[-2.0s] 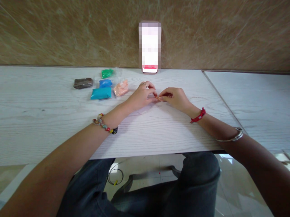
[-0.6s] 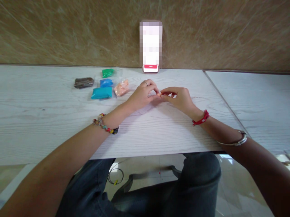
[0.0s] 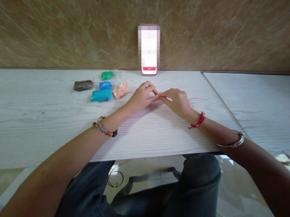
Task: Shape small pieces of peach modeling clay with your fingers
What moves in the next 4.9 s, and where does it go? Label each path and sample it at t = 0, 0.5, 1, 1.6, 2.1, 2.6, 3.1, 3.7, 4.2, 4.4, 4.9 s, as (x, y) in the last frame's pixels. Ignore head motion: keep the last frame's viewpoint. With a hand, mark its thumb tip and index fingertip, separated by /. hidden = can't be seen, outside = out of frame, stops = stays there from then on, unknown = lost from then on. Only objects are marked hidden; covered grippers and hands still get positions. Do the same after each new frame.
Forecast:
left hand: (160, 97)/(157, 97) (160, 97)/(157, 96) (159, 96)/(158, 96) (156, 102)/(155, 100) (153, 98)/(154, 97) (153, 98)/(155, 98) (154, 98)/(154, 99) (154, 98)/(155, 99) (154, 99)/(154, 100) (155, 99)/(154, 97) (151, 102)/(153, 103)

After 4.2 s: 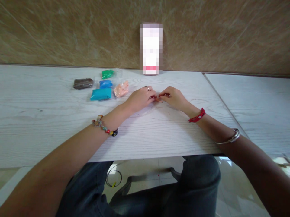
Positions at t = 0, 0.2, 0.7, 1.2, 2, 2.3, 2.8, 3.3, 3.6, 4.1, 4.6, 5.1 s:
left hand: (155, 98)/(155, 99) (156, 99)/(155, 97) (151, 102)/(154, 103) (153, 102)/(155, 102) (153, 101)/(154, 102) (153, 101)/(153, 103) (154, 100)/(155, 101) (152, 95)/(152, 96) (151, 94)/(152, 95) (152, 96)/(154, 98) stops
right hand: (161, 98)/(159, 100) (160, 99)/(158, 99) (159, 100)/(157, 101) (159, 99)/(158, 101) (158, 99)/(157, 101) (159, 100)/(156, 100) (165, 96)/(163, 100) (166, 100)/(163, 100) (166, 102)/(162, 101) (169, 104)/(161, 96) (171, 103)/(165, 101) (170, 105)/(162, 100)

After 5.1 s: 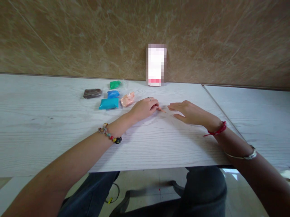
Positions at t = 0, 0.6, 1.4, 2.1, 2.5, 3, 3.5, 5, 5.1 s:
right hand: (174, 115)/(166, 109) (169, 107)/(166, 106) (172, 106)/(170, 107) (170, 106)/(166, 106) (170, 108)/(169, 108) (171, 106)/(169, 108) (170, 107)/(167, 108) (165, 109)/(163, 109) (165, 110)/(163, 110)

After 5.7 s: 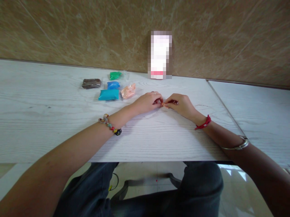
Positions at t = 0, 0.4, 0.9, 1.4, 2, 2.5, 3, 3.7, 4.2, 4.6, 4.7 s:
small peach clay piece: (164, 104) (163, 104) (162, 104) (167, 99) (167, 100) (168, 99) (166, 99) (162, 103) stops
thin white sculpting tool: (171, 102) (170, 100) (170, 99) (176, 101) (178, 102) (176, 102) (175, 102) hidden hidden hidden hidden
left hand: (161, 105)/(162, 104) (161, 104)/(162, 103) (156, 99)/(152, 98) (166, 100)/(165, 102) (167, 101)/(167, 104) (168, 101)/(167, 102) (166, 100)/(163, 98) (158, 97)/(157, 92) stops
right hand: (166, 105)/(164, 106) (170, 101)/(168, 102) (169, 101)/(168, 99) (168, 101)/(164, 100) (167, 101)/(164, 101) (168, 100)/(168, 100) (167, 102)/(164, 101) (169, 104)/(168, 106) (172, 108)/(166, 104) (171, 109)/(164, 103) (170, 107)/(164, 102)

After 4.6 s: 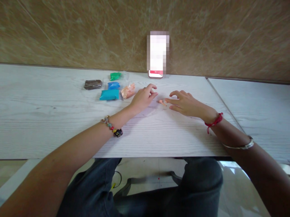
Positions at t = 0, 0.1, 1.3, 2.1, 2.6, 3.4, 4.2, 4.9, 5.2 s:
left hand: (156, 94)/(157, 90) (156, 94)/(157, 90) (157, 94)/(158, 91) (158, 95)/(159, 91) (158, 95)/(159, 91) (158, 96)/(159, 92) (158, 97)/(159, 96) (157, 98)/(159, 98) (157, 98)/(158, 99)
right hand: (170, 107)/(163, 102) (169, 106)/(163, 101) (172, 101)/(171, 103) (171, 103)/(168, 105) (170, 102)/(168, 105) (171, 104)/(169, 105) (169, 102)/(168, 101) (169, 102)/(166, 101) (169, 102)/(166, 104)

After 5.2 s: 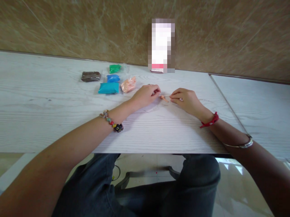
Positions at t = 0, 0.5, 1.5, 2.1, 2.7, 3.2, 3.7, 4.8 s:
thin white sculpting tool: (170, 97) (169, 97) hidden hidden (176, 98) (173, 97) (170, 96) (170, 96)
right hand: (171, 98)/(168, 100) (172, 109)/(168, 101) (169, 108)/(164, 95) (173, 106)/(168, 95) (174, 100)/(169, 99) (174, 98)/(172, 101) (175, 109)/(170, 101) (176, 113)/(170, 103)

